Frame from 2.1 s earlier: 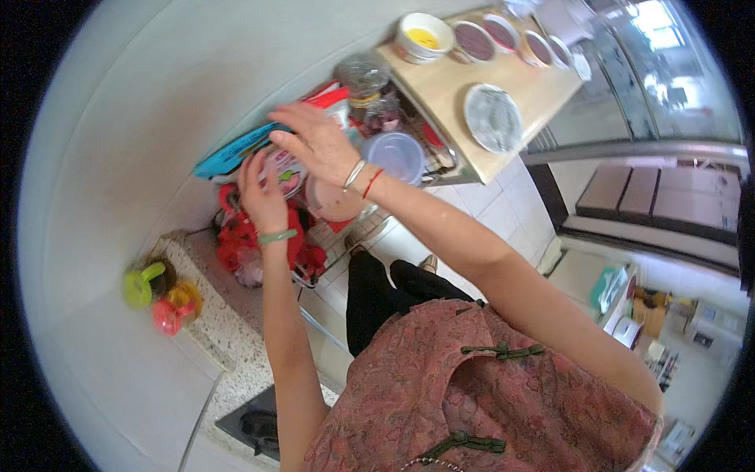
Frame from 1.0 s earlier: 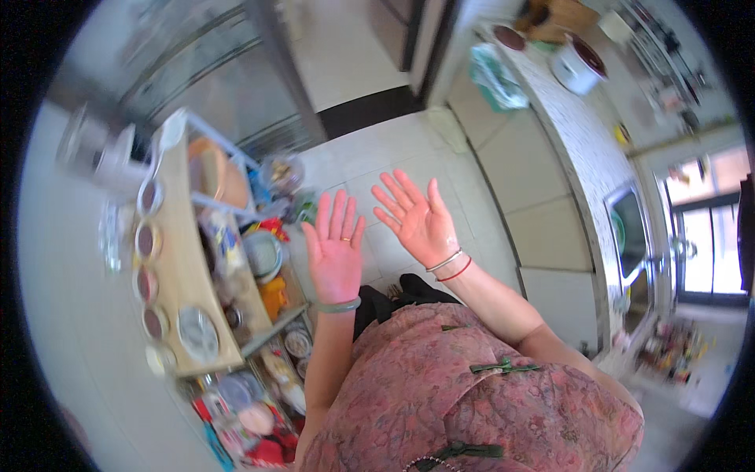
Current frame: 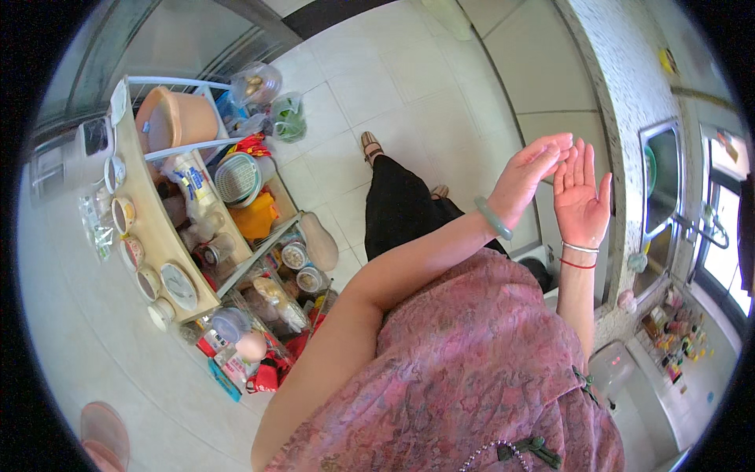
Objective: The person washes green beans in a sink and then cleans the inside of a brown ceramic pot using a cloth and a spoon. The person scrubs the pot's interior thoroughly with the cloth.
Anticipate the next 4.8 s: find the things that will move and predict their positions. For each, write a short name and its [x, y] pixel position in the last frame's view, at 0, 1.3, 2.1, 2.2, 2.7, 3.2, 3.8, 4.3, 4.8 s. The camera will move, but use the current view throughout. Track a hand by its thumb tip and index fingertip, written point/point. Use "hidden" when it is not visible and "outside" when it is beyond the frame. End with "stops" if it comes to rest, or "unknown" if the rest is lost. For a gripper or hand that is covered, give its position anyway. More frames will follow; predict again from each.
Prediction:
bunch of green bean pods: hidden [659, 179] [637, 169] [637, 169] [641, 172] [631, 170] [639, 172] [628, 173] [645, 172]
left hand: [554, 145]/[568, 138] [650, 195]/[647, 187] [623, 172]/[627, 162] [623, 171]/[628, 161] [625, 171]/[623, 161] [627, 177]/[623, 157] [623, 171]/[625, 157] [625, 172]/[621, 156] [634, 173]/[635, 160]
right hand: [613, 176]/[587, 144] [653, 202]/[651, 201] [620, 174]/[636, 166] [619, 177]/[633, 167] [639, 183]/[642, 177] [620, 173]/[628, 175] [640, 190]/[642, 183] [628, 176]/[630, 175] [643, 188]/[647, 182]

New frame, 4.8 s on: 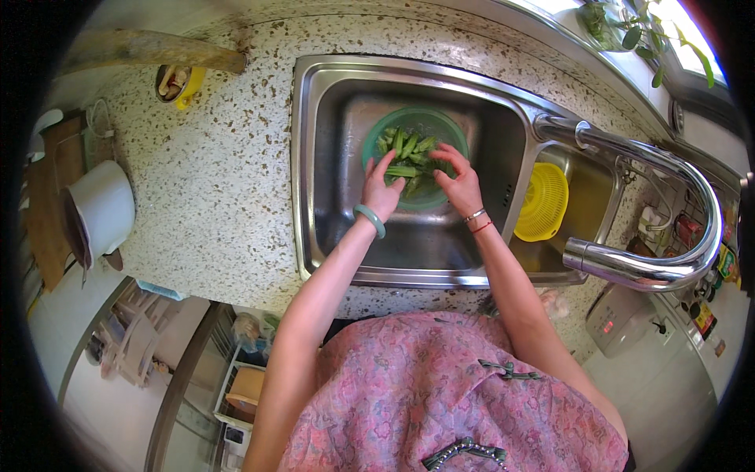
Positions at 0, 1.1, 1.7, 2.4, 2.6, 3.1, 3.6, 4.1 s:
gray-blue dishcloth: [515, 280] [515, 280] [515, 280] [515, 280] [515, 280] [515, 280] [489, 281] [397, 217]
left hand: [403, 181]/[390, 152] [405, 188]/[396, 155] [396, 201]/[407, 178] [404, 207]/[412, 191] [416, 203]/[415, 183] [422, 219]/[419, 193] [458, 258]/[459, 245] [413, 219]/[399, 193]
right hand: [434, 175]/[434, 153] [424, 178]/[430, 149] [415, 190]/[418, 161] [424, 163]/[426, 141] [435, 173]/[434, 160] [474, 243]/[486, 225] [486, 284]/[501, 269] [428, 185]/[436, 161]

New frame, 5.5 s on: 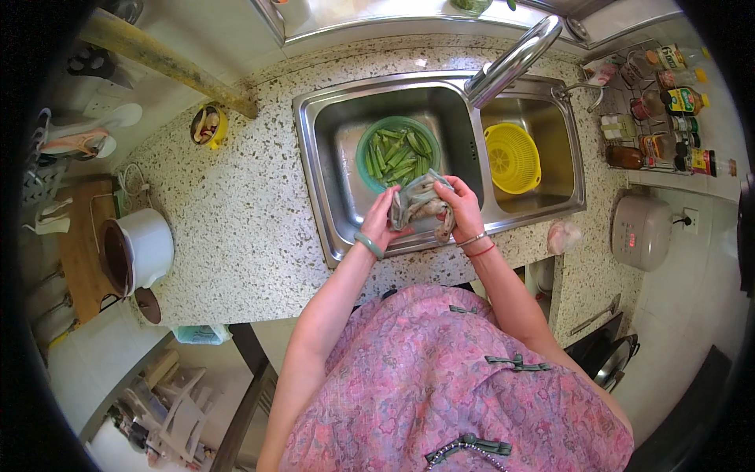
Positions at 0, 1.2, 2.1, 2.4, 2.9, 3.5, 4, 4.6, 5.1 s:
gray-blue dishcloth: [421, 204] [404, 191] [430, 59] [427, 57] [318, 72] [440, 73] [369, 90] [311, 177] [347, 244]
left hand: [392, 190]/[404, 192] [395, 180]/[400, 180] [438, 67]/[445, 51] [429, 72]/[430, 52] [308, 95]/[301, 82] [427, 92]/[437, 77] [357, 115]/[369, 94] [307, 203]/[312, 177] [336, 274]/[339, 251]
right hand: [437, 185]/[436, 182] [411, 169]/[411, 159] [435, 71]/[439, 54] [433, 74]/[432, 56] [315, 92]/[308, 83] [446, 92]/[442, 85] [381, 109]/[375, 98] [327, 182]/[319, 175] [350, 252]/[349, 251]

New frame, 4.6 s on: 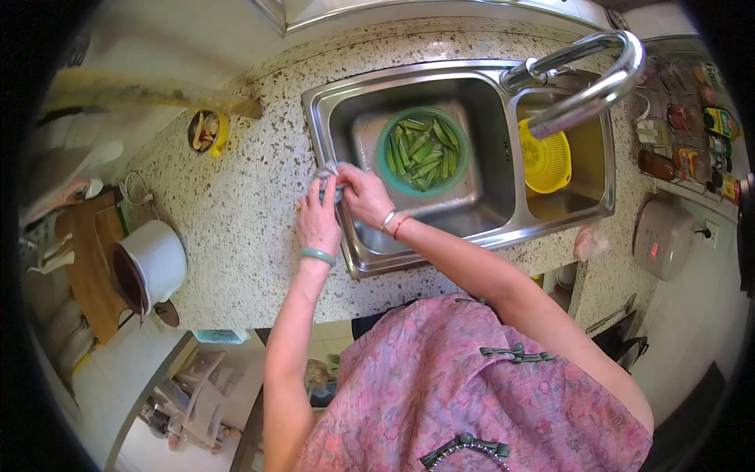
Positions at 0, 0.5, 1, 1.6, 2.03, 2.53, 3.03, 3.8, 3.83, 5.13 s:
gray-blue dishcloth: [330, 181] [370, 249] [459, 235] [544, 210] [502, 225] [506, 191] [497, 142] [496, 135] [497, 141] [362, 250]
left hand: [326, 207]/[331, 178] [359, 279]/[362, 257] [448, 260]/[457, 236] [522, 233]/[539, 215] [481, 240]/[490, 231] [509, 202]/[485, 187] [503, 146]/[473, 135] [501, 136]/[467, 125] [503, 144]/[469, 132] [362, 279]/[360, 260]
right hand: [348, 185]/[339, 178] [374, 258]/[373, 256] [470, 240]/[467, 237] [547, 223]/[546, 216] [513, 240]/[514, 235] [511, 207]/[522, 184] [499, 158]/[508, 139] [496, 155]/[501, 149] [497, 162]/[503, 156] [372, 282]/[364, 263]

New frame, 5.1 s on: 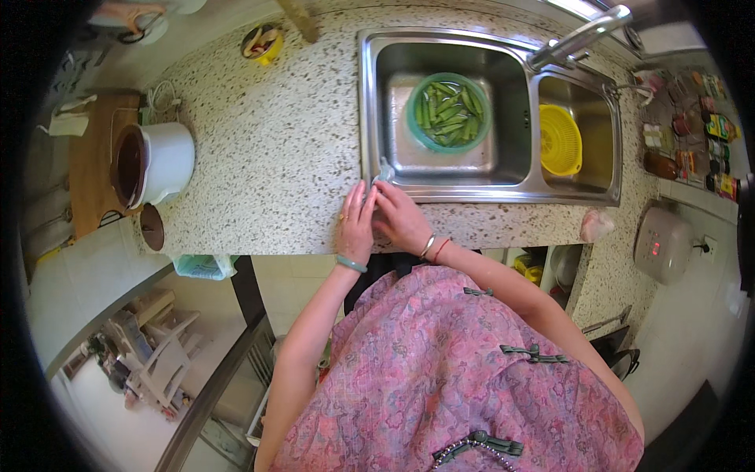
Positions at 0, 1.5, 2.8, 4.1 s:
gray-blue dishcloth: [380, 179] [345, 50] [396, 214] [500, 219]
left hand: [372, 213]/[376, 189] [338, 62]/[329, 45] [411, 252]/[404, 223] [319, 216]/[301, 196]
right hand: [383, 216]/[379, 192] [344, 67]/[335, 47] [426, 244]/[408, 224] [309, 209]/[306, 197]

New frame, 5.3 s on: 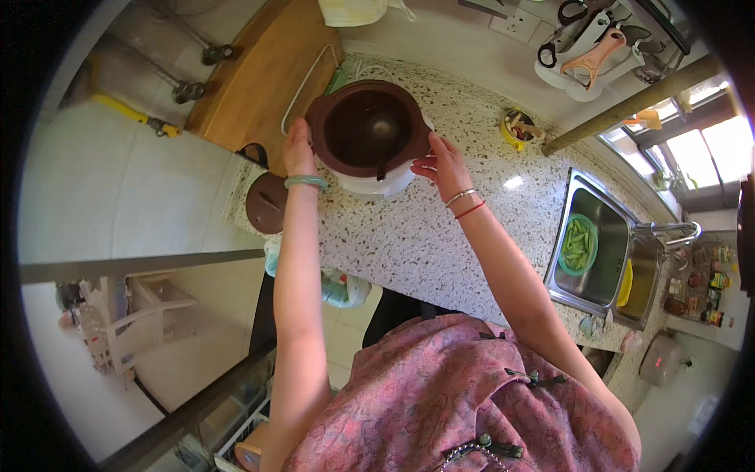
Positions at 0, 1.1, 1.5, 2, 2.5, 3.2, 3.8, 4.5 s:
white slow cooker with brown ceramic pot: [369, 137] [501, 195] [510, 206] [499, 198] [421, 156] [382, 108] [374, 105] [366, 116]
left hand: [299, 120]/[301, 117] [437, 173]/[440, 156] [457, 191]/[454, 171] [436, 182]/[433, 165] [337, 134]/[344, 124] [317, 86]/[318, 78] [312, 93]/[311, 84] [306, 94]/[314, 89]
right hand: [434, 132]/[422, 138] [565, 211]/[550, 206] [568, 220]/[551, 216] [558, 208]/[542, 202] [494, 161]/[475, 161] [446, 110]/[436, 113] [434, 109]/[429, 108] [441, 114]/[436, 121]

